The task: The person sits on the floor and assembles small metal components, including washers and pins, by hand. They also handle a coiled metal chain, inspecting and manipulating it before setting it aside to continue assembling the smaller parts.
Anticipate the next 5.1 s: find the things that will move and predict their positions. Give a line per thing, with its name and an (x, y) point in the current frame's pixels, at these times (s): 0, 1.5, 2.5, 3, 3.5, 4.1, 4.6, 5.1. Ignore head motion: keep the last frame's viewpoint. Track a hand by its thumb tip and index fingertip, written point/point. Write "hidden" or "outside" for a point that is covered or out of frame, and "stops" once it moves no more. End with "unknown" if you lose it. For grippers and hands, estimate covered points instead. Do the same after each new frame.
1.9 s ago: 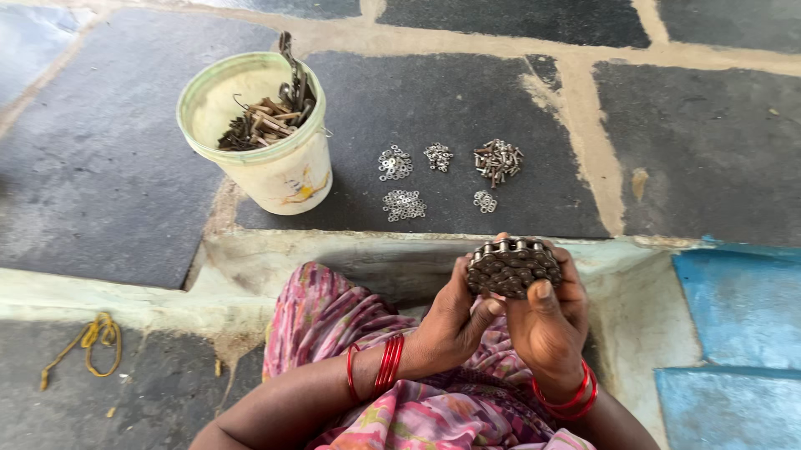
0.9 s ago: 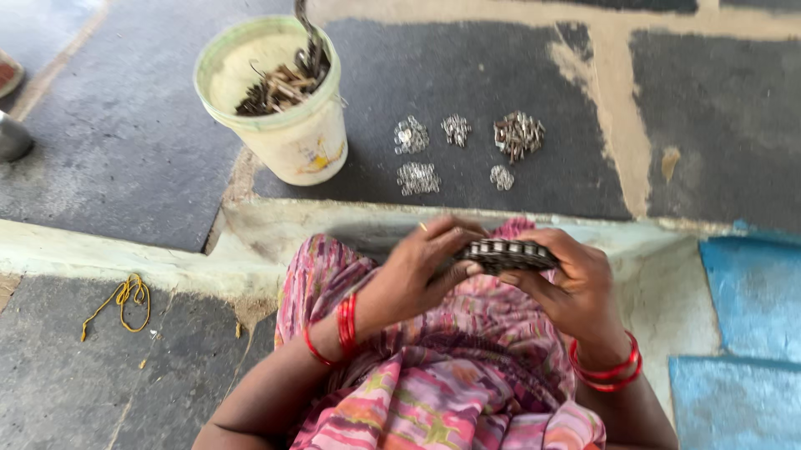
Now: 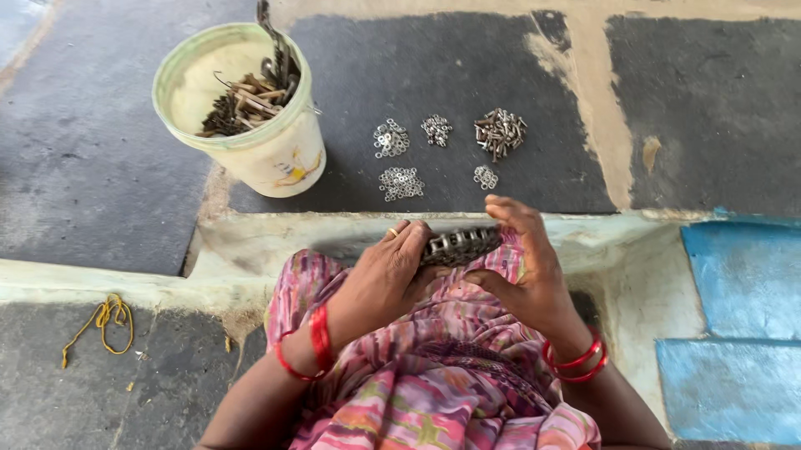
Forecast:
coiled dark metal roller chain: (456, 246) (455, 254) (468, 303) (462, 298) (475, 290) (529, 251) (500, 240) (467, 252)
left hand: (440, 273)/(425, 242) (442, 276)/(437, 256) (446, 321)/(448, 289) (447, 309)/(441, 280) (452, 306)/(454, 270) (502, 301)/(507, 254) (477, 272)/(453, 226) (440, 271)/(432, 248)
right hand: (473, 275)/(496, 217) (460, 270)/(475, 231) (474, 320)/(475, 293) (472, 323)/(478, 288) (477, 314)/(493, 278) (557, 266)/(556, 237) (547, 248)/(511, 227) (466, 270)/(473, 227)

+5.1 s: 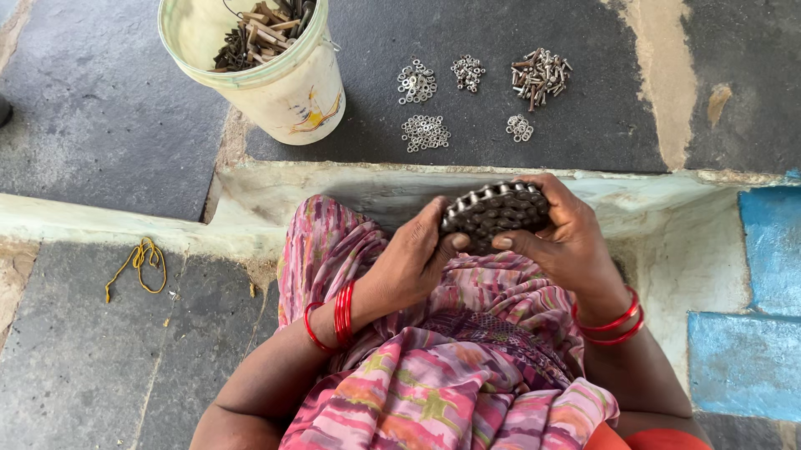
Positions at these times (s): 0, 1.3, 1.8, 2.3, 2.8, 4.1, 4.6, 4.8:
coiled dark metal roller chain: (496, 216) (520, 253) (533, 256) (559, 265) (593, 207) (479, 211) (467, 202) (481, 212)
left hand: (463, 237)/(455, 211) (470, 252)/(477, 223) (471, 253)/(471, 225) (497, 277)/(515, 234) (556, 276)/(534, 190) (462, 233)/(460, 207) (444, 215)/(449, 191) (448, 222)/(457, 210)
right hand: (493, 237)/(505, 188) (525, 277)/(531, 236) (532, 283)/(544, 244) (570, 290)/(597, 239) (656, 236)/(653, 195) (494, 231)/(496, 173) (474, 232)/(483, 181) (478, 230)/(497, 187)

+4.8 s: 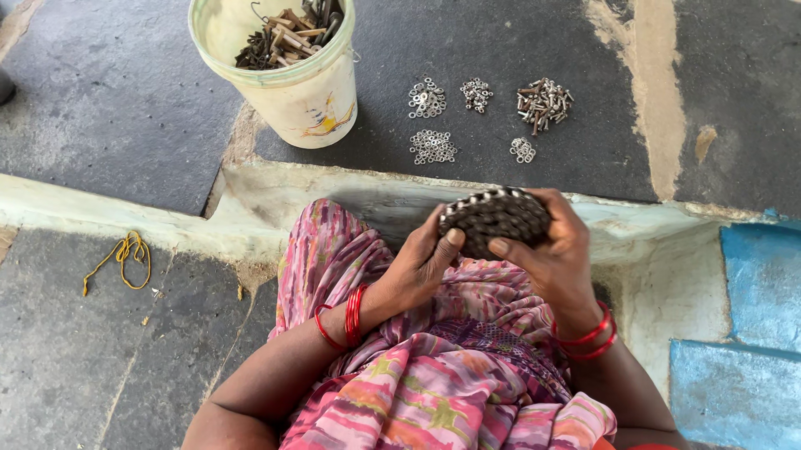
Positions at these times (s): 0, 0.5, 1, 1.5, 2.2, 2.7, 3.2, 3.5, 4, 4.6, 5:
coiled dark metal roller chain: (494, 222) (543, 244) (545, 252) (570, 218) (520, 226) (496, 216) (487, 206) (496, 202) (525, 230) (559, 233) (579, 244)
left hand: (462, 230)/(469, 219) (469, 235)/(488, 209) (481, 265)/(497, 228) (525, 269)/(530, 212) (487, 246)/(479, 216) (476, 226)/(473, 198) (474, 215)/(470, 195) (481, 209)/(477, 189) (500, 246)/(503, 213) (502, 265)/(513, 225) (503, 274)/(515, 222)
right hand: (491, 239)/(511, 199) (542, 273)/(571, 227) (554, 285)/(589, 235) (592, 252)/(618, 211) (517, 265)/(549, 180) (493, 233)/(510, 192) (506, 219)/(508, 167) (498, 215)/(513, 180) (515, 252)/(535, 217) (573, 260)/(612, 219) (606, 275)/(629, 237)

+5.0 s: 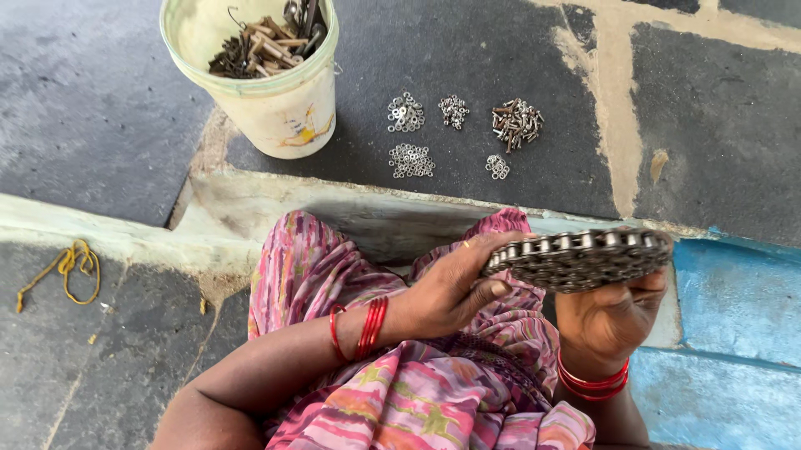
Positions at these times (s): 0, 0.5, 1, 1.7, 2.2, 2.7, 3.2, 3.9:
coiled dark metal roller chain: (581, 259) (559, 242) (508, 268) (560, 289) (595, 270) (578, 249) (539, 265) (563, 290)
left hand: (507, 287)/(519, 237) (522, 274)/(515, 223) (487, 280)/(495, 256) (521, 305)/(557, 258) (519, 275)/(540, 245) (544, 293)/(527, 232) (490, 287)/(494, 254) (534, 321)/(554, 269)
right hand: (606, 289)/(625, 253) (596, 270)/(538, 216) (497, 303)/(510, 238) (548, 317)/(575, 275) (617, 297)/(638, 251) (613, 285)/(617, 242) (564, 308)/(615, 211) (547, 310)/(580, 273)

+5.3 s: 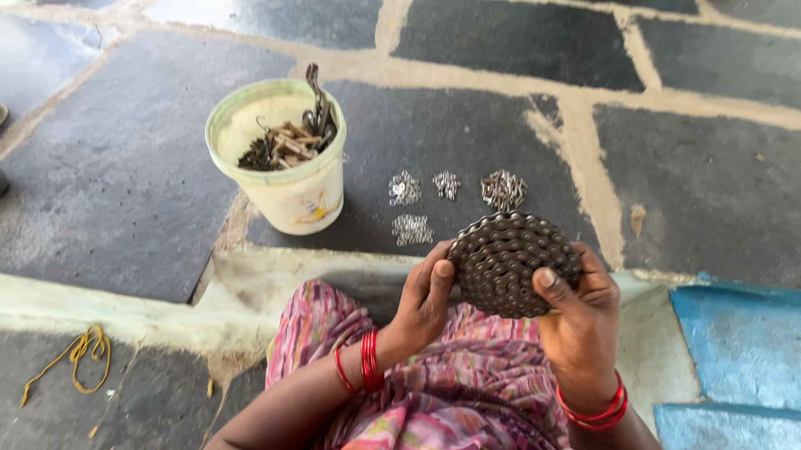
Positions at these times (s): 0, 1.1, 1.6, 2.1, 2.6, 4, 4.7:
coiled dark metal roller chain: (513, 264) (457, 217) (486, 231) (493, 265) (484, 235) (502, 265) (505, 244)
left hand: (446, 263)/(475, 245) (426, 286)/(407, 257) (436, 299)/(423, 268) (450, 342)/(459, 297) (408, 281)/(437, 261) (486, 284)/(472, 273) (476, 287)/(468, 275)
right hand: (543, 273)/(550, 246) (482, 271)/(473, 251) (484, 297)/(488, 251) (472, 350)/(473, 312) (482, 301)/(487, 275) (503, 305)/(517, 307) (504, 261)/(521, 240)

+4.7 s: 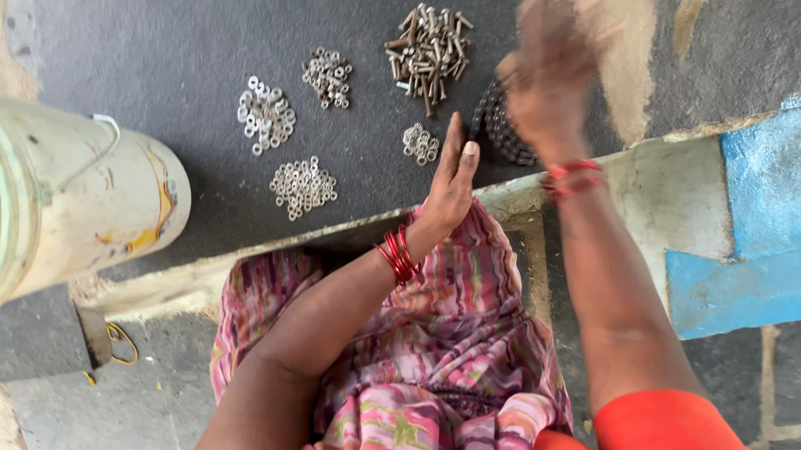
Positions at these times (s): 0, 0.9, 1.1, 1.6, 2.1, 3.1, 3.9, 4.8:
coiled dark metal roller chain: (513, 121) (547, 146) stops
left hand: (471, 149)/(454, 117) (479, 177)/(471, 149) (487, 190)/(481, 146) (433, 253)/(437, 216) outside outside (194, 321)/(215, 295) (343, 237)/(301, 203)
right hand: (516, 67)/(547, 8) (542, 112)/(570, 74) (515, 129)/(544, 88) (526, 148)/(551, 107) (558, 398)/(534, 344) (486, 389)/(430, 370) (447, 272)/(441, 254) (384, 222)/(372, 191)

